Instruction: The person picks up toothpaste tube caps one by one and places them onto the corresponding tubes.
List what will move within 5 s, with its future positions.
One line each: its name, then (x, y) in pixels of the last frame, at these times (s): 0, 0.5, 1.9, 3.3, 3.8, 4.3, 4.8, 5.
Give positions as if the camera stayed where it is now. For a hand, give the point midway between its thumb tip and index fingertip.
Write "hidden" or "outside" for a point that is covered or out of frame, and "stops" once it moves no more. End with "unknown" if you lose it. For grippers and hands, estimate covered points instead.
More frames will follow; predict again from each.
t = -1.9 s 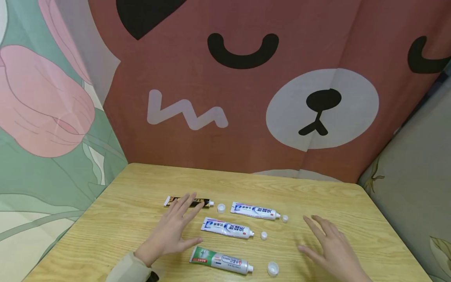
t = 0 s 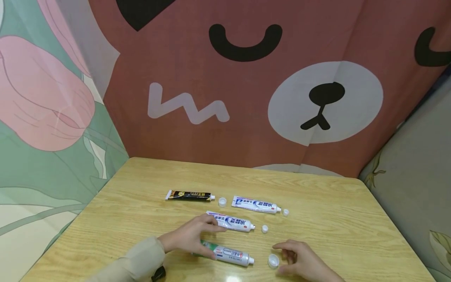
green and silver toothpaste tube: (223, 254) (223, 254) (224, 254) (225, 246) (227, 244) (230, 244) stops
large white cap: (273, 261) (273, 261) (273, 261) (279, 253) (278, 251) (275, 250) (272, 249) (270, 249)
left hand: (224, 245) (226, 249) (226, 257) (227, 247) (228, 246) (231, 245) stops
right hand: (276, 259) (272, 262) (269, 265) (277, 258) (275, 254) (274, 253) (268, 253) (266, 253)

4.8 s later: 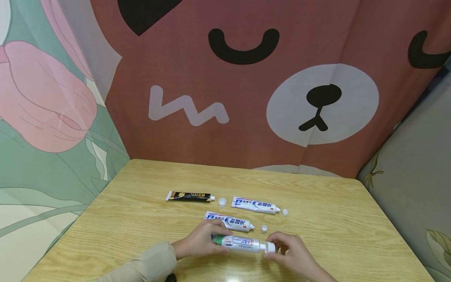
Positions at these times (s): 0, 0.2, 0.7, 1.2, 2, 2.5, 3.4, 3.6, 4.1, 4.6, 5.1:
right hand: (267, 252) (265, 252) (265, 251) (263, 251) (264, 248) (268, 252) (268, 250) (269, 249) (269, 242) (269, 251) (269, 251)

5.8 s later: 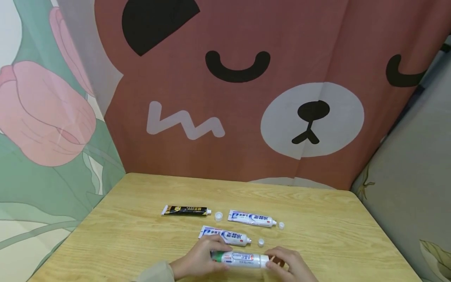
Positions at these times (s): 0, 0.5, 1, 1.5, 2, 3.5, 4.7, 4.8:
green and silver toothpaste tube: (230, 259) (230, 258) (231, 257) (231, 258) (231, 258) (229, 262) (228, 269) (228, 269)
large white cap: (264, 261) (265, 260) (265, 260) (266, 262) (265, 261) (264, 267) (260, 274) (260, 274)
left hand: (234, 260) (234, 260) (235, 260) (235, 260) (234, 260) (232, 265) (227, 267) (226, 263)
right hand: (267, 262) (267, 263) (267, 262) (268, 264) (266, 264) (262, 273) (261, 280) (262, 278)

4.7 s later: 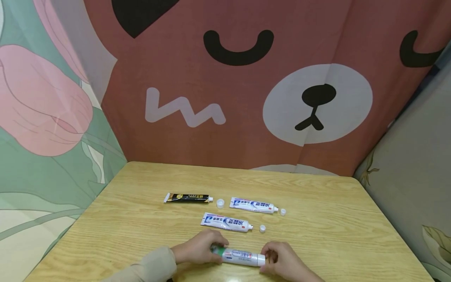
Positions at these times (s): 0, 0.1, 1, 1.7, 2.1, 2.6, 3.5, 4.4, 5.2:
small white cap: (262, 228) (262, 228) (262, 228) (262, 228) (263, 228) (265, 229) (268, 226) (264, 219) (261, 220)
left hand: (229, 254) (228, 250) (224, 223) (228, 223) (228, 224) (229, 226) (230, 222) (231, 218) (232, 217)
right hand: (262, 266) (263, 265) (269, 232) (262, 231) (262, 232) (264, 232) (266, 229) (265, 221) (262, 225)

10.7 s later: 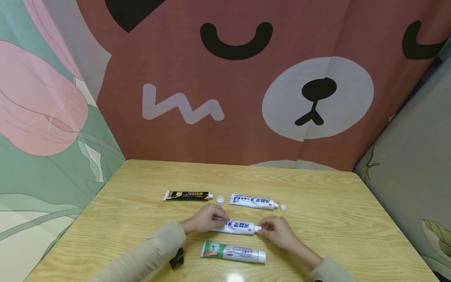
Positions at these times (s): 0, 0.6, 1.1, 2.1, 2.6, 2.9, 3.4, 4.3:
left hand: (230, 224) (222, 216) (212, 206) (198, 192) (194, 192) (192, 192) (190, 194) (190, 198)
right hand: (259, 230) (256, 216) (246, 209) (230, 198) (224, 198) (223, 198) (221, 202) (225, 198)

